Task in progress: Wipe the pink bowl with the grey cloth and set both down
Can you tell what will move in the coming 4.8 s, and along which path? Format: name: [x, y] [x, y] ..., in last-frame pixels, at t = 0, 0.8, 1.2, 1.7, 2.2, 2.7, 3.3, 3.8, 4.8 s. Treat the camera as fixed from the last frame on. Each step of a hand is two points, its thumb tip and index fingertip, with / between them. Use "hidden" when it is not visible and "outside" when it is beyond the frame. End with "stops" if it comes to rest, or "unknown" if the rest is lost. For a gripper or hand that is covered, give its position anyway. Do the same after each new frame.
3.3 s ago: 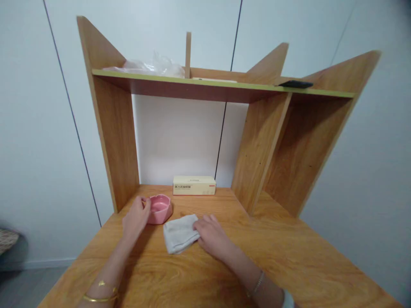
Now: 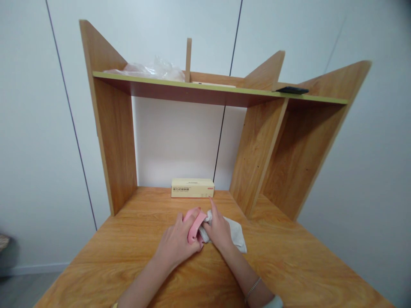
grey cloth: [228, 234] [218, 235] [225, 237] [226, 235] [225, 235] [227, 235] [222, 238] [227, 236] [226, 238]
left hand: [197, 239]/[199, 211] [196, 235]/[186, 210] [197, 238]/[188, 209] [196, 232]/[184, 205] [193, 232]/[188, 212] [196, 239]/[190, 210] [193, 232]/[186, 203] [196, 238]/[192, 207] [197, 237]/[192, 207]

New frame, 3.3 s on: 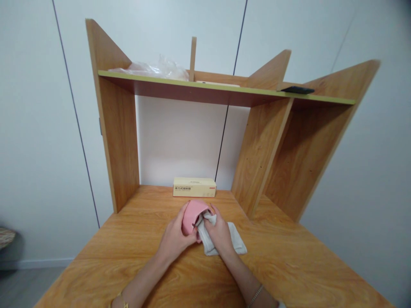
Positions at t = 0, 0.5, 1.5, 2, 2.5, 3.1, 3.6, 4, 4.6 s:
pink bowl: [195, 216] [198, 223] [198, 223] [195, 218] [198, 218] [195, 223] [201, 210] [197, 219] [204, 207]

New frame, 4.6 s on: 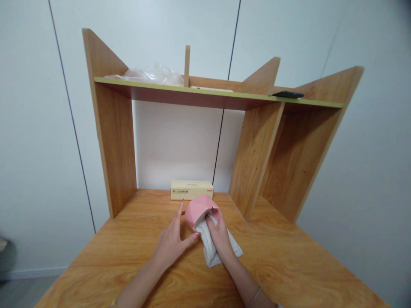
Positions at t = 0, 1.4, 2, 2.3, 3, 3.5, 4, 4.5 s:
pink bowl: [200, 210] [194, 224] [195, 216] [194, 219] [193, 226] [197, 213] [193, 221] [187, 228]
left hand: [195, 232]/[180, 203] [193, 234]/[186, 206] [196, 235]/[183, 205] [193, 235]/[184, 206] [190, 243]/[189, 211] [194, 231]/[181, 204] [195, 236]/[186, 212] [187, 227]/[184, 218]
right hand: [207, 216]/[210, 204] [207, 223]/[210, 205] [204, 218]/[210, 205] [201, 220]/[209, 207] [205, 223]/[211, 203] [208, 218]/[211, 205] [203, 223]/[212, 207] [204, 219]/[213, 203]

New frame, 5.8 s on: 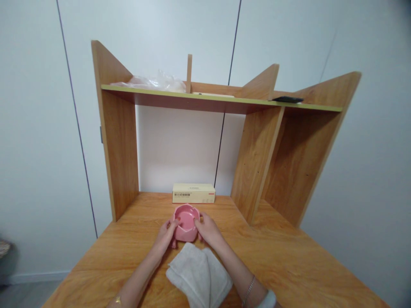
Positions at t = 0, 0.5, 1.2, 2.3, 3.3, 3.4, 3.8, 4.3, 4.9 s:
pink bowl: [187, 222] [218, 221] stops
grey cloth: [200, 275] [200, 275] [199, 278] [222, 263] [200, 262] [199, 260] [199, 260] [216, 257] [239, 252]
left hand: [179, 219]/[181, 227] [188, 227]/[189, 234] [189, 247]/[193, 244] [178, 240]/[181, 231] [171, 233]/[172, 226] [170, 232]/[170, 224] [170, 232]/[171, 227] [171, 234]/[173, 229] [175, 229]/[175, 230]
right hand: [194, 218]/[193, 217] [228, 216]/[225, 223] [216, 250]/[217, 251] [255, 248]/[260, 245] [183, 243]/[183, 233] [199, 234]/[197, 230] [221, 248]/[232, 261] unknown

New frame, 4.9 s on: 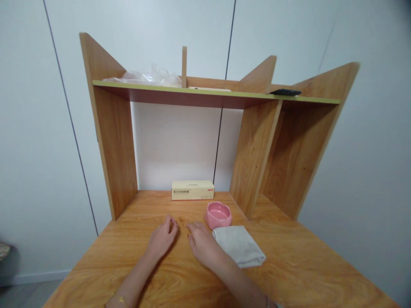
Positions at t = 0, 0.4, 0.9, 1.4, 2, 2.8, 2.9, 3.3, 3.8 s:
pink bowl: [218, 215] [218, 215] [218, 215] [218, 215] [218, 215] [218, 215] [218, 215] [218, 215] [189, 213]
left hand: [175, 225]/[175, 227] [175, 227]/[176, 231] [174, 228]/[179, 226] [173, 232]/[179, 231] [173, 232]/[179, 231] [175, 232]/[180, 231] [178, 231]/[182, 232] [199, 248]/[196, 257] [198, 250]/[197, 258]
right hand: [193, 236]/[185, 228] [189, 248]/[181, 230] [188, 248]/[181, 232] [188, 248]/[181, 232] [190, 250]/[181, 232] [200, 230]/[192, 214] [209, 219]/[202, 206] [228, 213]/[228, 216] [194, 209]/[192, 211]

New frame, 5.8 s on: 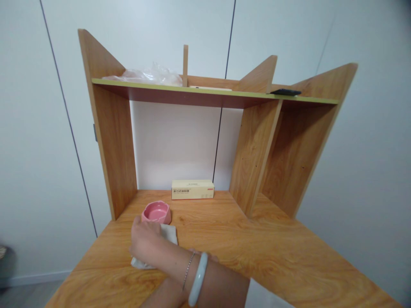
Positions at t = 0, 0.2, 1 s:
grey cloth: [156, 246] [152, 248] [148, 252]
right hand: [136, 250]/[133, 226] [131, 256]/[132, 228] [211, 222]/[206, 217]

